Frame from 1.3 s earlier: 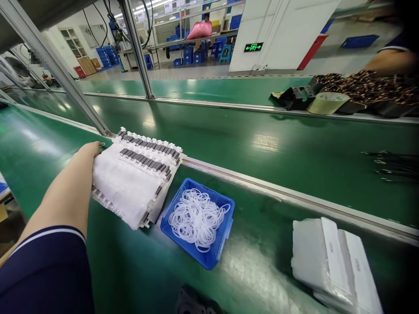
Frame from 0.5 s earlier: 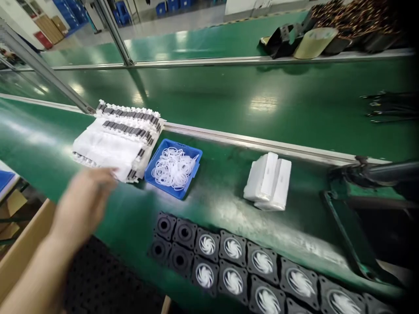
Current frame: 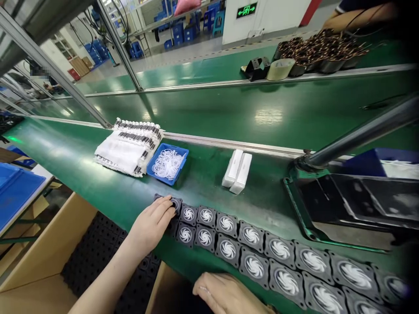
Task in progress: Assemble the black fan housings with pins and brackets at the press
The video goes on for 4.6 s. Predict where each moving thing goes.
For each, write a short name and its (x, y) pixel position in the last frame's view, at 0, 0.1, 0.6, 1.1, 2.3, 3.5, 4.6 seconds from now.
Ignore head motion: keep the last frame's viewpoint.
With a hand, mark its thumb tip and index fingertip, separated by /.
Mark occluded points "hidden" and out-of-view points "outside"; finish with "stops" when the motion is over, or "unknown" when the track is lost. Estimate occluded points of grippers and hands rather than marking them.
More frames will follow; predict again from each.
white rubber O-ring: hidden hidden hidden hidden hidden (168, 236) (175, 204)
left hand: (168, 216)/(176, 212) (169, 218)/(177, 214) (162, 212)/(171, 203) (157, 162)/(158, 164) (156, 245)/(168, 232) (157, 242)/(167, 239) (160, 218)/(163, 202)

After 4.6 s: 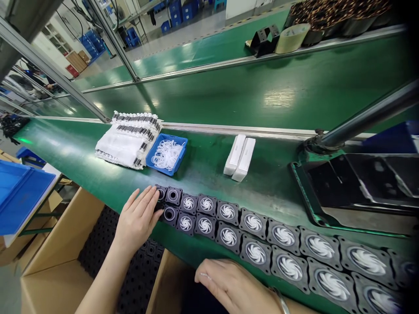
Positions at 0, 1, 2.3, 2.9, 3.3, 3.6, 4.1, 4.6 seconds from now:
left hand: (160, 208)/(162, 193) (163, 209)/(166, 187) (184, 245)/(178, 194) (171, 246)/(171, 201) (179, 255)/(179, 218) (170, 234)/(180, 219) (166, 163)/(164, 164) (150, 172)/(151, 174)

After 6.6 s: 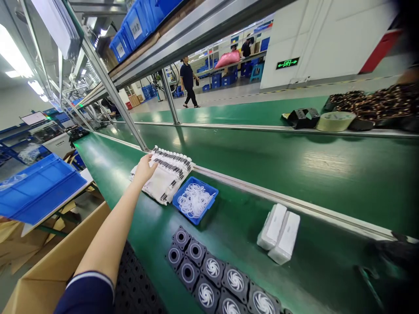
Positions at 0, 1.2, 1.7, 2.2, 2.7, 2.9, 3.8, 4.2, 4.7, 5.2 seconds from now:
bunch of white impeller rotors: hidden (159, 159) (153, 159) (160, 208) outside (171, 308) (165, 281) (157, 264) (160, 262) (157, 266)
left hand: (159, 162)/(155, 155) (163, 159)/(162, 157) (160, 158)/(157, 157) (169, 214)/(165, 202) outside (180, 313)/(181, 299) (161, 282)/(164, 269) (156, 277)/(158, 261) (155, 277)/(160, 259) (155, 273)/(158, 265)

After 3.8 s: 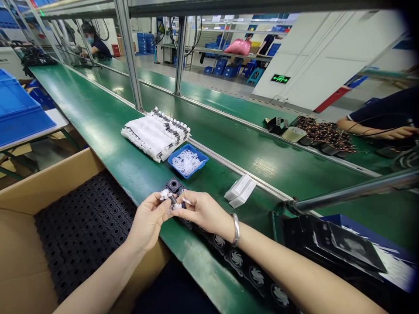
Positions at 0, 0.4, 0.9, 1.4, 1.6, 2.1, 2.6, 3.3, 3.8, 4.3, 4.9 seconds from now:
bunch of white impeller rotors: (173, 200) (159, 194) (161, 194) (165, 192) (158, 188) (174, 198) (178, 196) stops
bunch of small white pins: hidden hidden hidden hidden hidden hidden (262, 202) (262, 263) outside (226, 265) (182, 224)
left hand: (172, 199)/(170, 195) (162, 199)/(161, 192) (162, 199)/(162, 192) (162, 197)/(162, 194) (158, 189)/(158, 187) (167, 195)/(176, 187) (176, 219)/(188, 186) outside outside (232, 276)/(230, 276) (185, 227)/(190, 231)
right hand: (169, 213)/(179, 212) (179, 180)/(179, 178) (173, 184)/(174, 176) (171, 191)/(175, 194) (178, 197)/(182, 198) (178, 207)/(174, 198) (270, 205)/(250, 208) outside/(245, 307) outside (233, 279)/(246, 281) (199, 195)/(199, 199)

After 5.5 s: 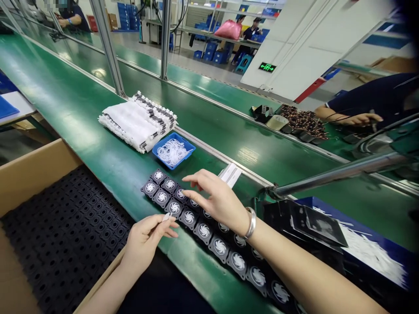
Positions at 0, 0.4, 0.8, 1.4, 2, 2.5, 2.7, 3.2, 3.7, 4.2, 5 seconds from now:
bunch of small white pins: (167, 217) (167, 213) (155, 211) (166, 215) (154, 207) (160, 206) (162, 203) (141, 198) (149, 201) stops
left hand: (169, 219)/(175, 221) (169, 217)/(177, 220) (158, 215)/(160, 216) (169, 219)/(176, 223) (156, 209)/(161, 212) (159, 210)/(165, 209) (162, 210)/(169, 214) (144, 202)/(150, 202) (149, 205)/(157, 205) stops
right hand: (184, 192)/(183, 182) (180, 202)/(181, 207) (178, 202)/(175, 203) (168, 219)/(171, 219) (171, 177)/(170, 179) (166, 181)/(172, 175) (158, 207)/(164, 210) (163, 190)/(160, 191) (160, 186)/(162, 177) (160, 166)/(161, 170) (149, 176)/(153, 169)

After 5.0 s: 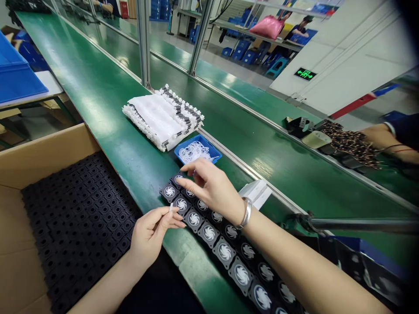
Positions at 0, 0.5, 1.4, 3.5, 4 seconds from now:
right hand: (179, 183)/(182, 174) (178, 178)/(179, 183) (175, 184)/(180, 175) outside outside

